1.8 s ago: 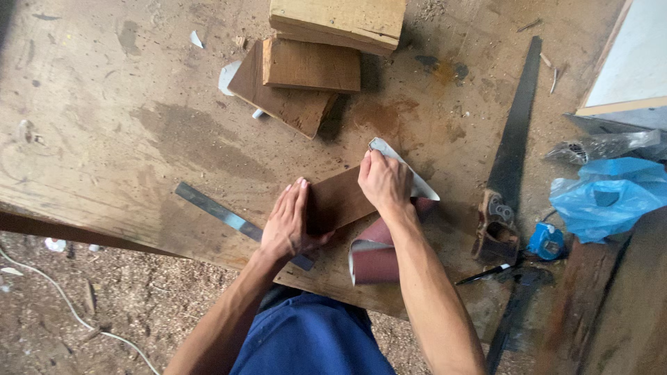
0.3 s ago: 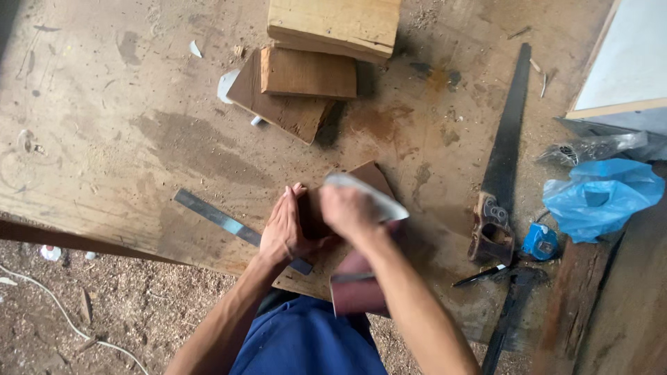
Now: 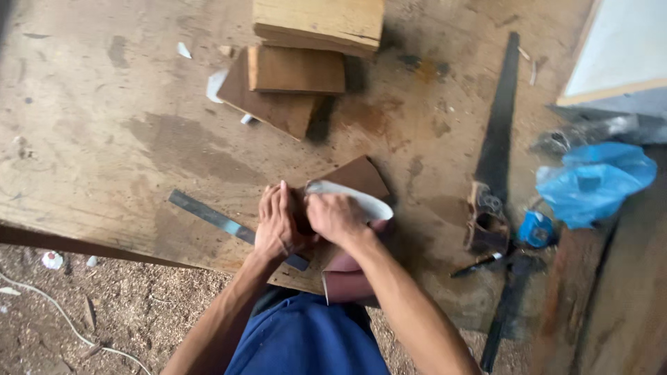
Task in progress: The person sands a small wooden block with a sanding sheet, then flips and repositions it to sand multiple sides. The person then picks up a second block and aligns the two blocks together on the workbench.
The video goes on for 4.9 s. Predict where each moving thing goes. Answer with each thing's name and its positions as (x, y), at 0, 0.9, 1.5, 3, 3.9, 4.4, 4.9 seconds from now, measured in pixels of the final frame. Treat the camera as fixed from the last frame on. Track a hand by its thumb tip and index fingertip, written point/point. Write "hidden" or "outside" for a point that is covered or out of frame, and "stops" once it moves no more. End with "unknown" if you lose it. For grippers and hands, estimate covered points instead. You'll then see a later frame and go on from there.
small dark brown wooden block: (342, 191) (333, 175) (332, 169) (329, 174) stops
curled maroon sandpaper strip with white backing: (365, 234) (499, 196) (392, 189) (386, 215) (294, 159) (271, 170) (241, 151)
left hand: (319, 235)/(283, 183) (301, 194)/(321, 215) (301, 201)/(297, 193) (390, 251)/(394, 186) (232, 169)/(281, 136) (234, 177)/(237, 157) (154, 121)/(157, 109)
right hand: (322, 193)/(328, 202) (590, 166)/(565, 191) (323, 195)/(326, 193) (331, 312)/(354, 298) (321, 248)/(331, 255) (310, 240)/(324, 242) (321, 215)/(339, 205)

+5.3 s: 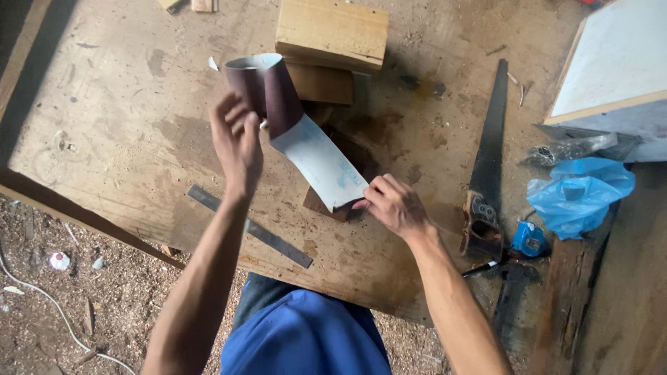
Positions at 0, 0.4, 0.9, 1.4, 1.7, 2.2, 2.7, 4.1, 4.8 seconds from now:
curled maroon sandpaper strip with white backing: (290, 125) (327, 130) (329, 124) (375, 113) (393, 126) (394, 133) (390, 130) (402, 138) (407, 152)
left hand: (252, 118)/(235, 102) (312, 200)/(298, 178) (351, 227)/(313, 184) (344, 235)/(317, 189) (345, 238)/(308, 191) stops
right hand: (356, 208)/(368, 199) (361, 208)/(353, 206) (358, 192)/(353, 184) (396, 181)/(396, 169) (383, 187)/(382, 180) (337, 207)/(349, 192) (367, 203)/(376, 196) (336, 156)/(343, 178) (340, 162)/(352, 181)

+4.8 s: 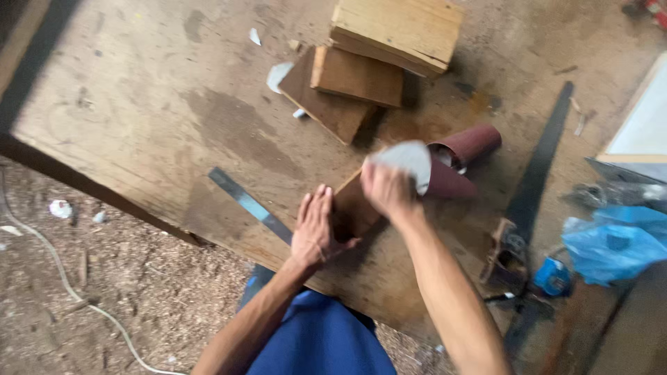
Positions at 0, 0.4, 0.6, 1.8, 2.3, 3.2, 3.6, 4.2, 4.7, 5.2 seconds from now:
small dark brown wooden block: (360, 200) (358, 198) (363, 198) (363, 194) (365, 187) (364, 185) (363, 192) (364, 190) (370, 187) (370, 186)
curled maroon sandpaper strip with white backing: (440, 167) (435, 179) (444, 167) (443, 181) (450, 170) (457, 176) (442, 189) (445, 172) (454, 192) (440, 191)
right hand: (365, 164)/(374, 186) (352, 174)/(359, 186) (368, 144)/(372, 160) (373, 146)/(375, 170) (382, 129)/(386, 143) (384, 138)/(383, 162) (373, 153)/(376, 174) (373, 143)/(379, 159) (359, 177)/(366, 196) (347, 175)/(355, 192)

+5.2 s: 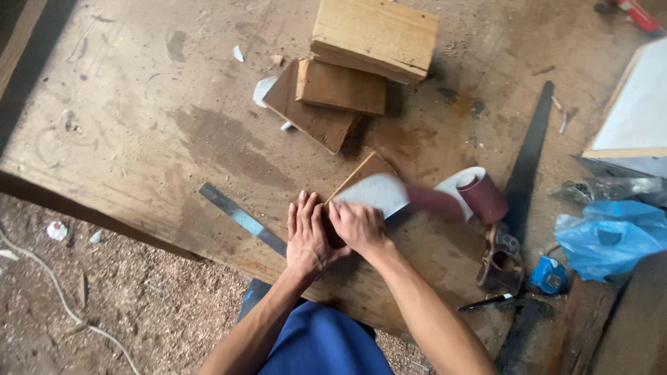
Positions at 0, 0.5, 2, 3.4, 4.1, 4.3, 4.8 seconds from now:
curled maroon sandpaper strip with white backing: (429, 199) (426, 202) (432, 173) (438, 181) (435, 205) (451, 191) (434, 213)
right hand: (338, 186)/(347, 203) (344, 193)/(354, 206) (357, 155)/(361, 166) (363, 155)/(366, 173) (367, 177)/(370, 181) (371, 166)/(371, 191) (344, 195)/(347, 211)

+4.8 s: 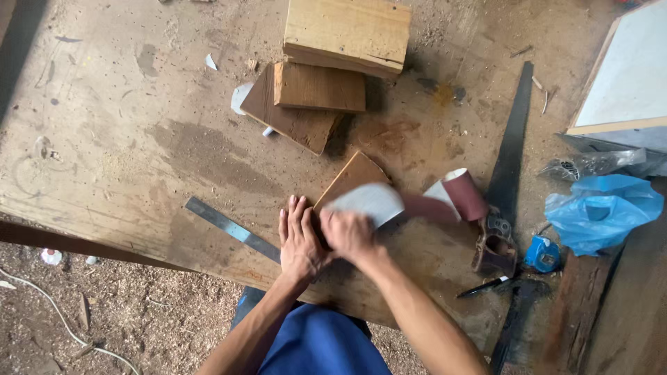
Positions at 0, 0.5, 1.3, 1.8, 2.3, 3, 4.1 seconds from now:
small dark brown wooden block: (350, 197) (350, 196) (349, 194) (348, 196) (351, 194) (364, 210) (361, 212)
curled maroon sandpaper strip with white backing: (421, 205) (408, 198) (420, 186) (417, 204) (416, 196) (452, 207) (444, 219)
left hand: (346, 249)/(306, 205) (349, 250)/(305, 204) (347, 249)/(306, 204) (347, 249)/(306, 205) (345, 245)/(303, 200) (345, 264)/(329, 231) (359, 203)/(391, 197)
right hand: (330, 197)/(335, 212) (324, 184)/(333, 197) (332, 193)/(338, 197) (331, 201)/(342, 212) (330, 187)/(340, 194) (473, 211)/(465, 204) (468, 228)/(463, 221)

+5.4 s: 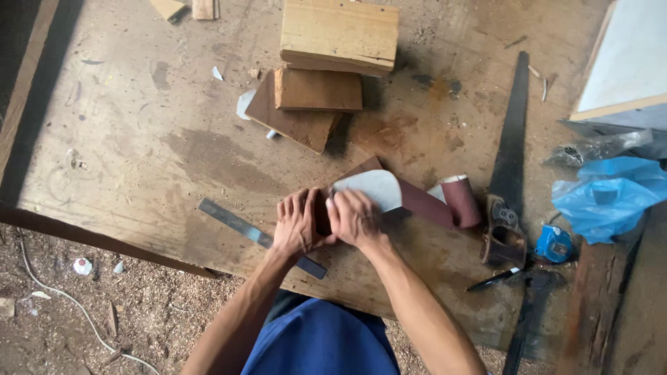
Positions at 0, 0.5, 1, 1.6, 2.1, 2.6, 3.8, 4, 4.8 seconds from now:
curled maroon sandpaper strip with white backing: (415, 199) (418, 209) (392, 210) (409, 177) (395, 206) (401, 216) (391, 218) (403, 182) (405, 190)
right hand: (330, 208)/(336, 209) (338, 191)/(346, 204) (324, 185)/(331, 191) (349, 156)/(352, 164) (337, 173)/(344, 185) (340, 185)/(347, 197) (332, 184)/(337, 197) (342, 164)/(346, 171) (341, 167)/(346, 170)

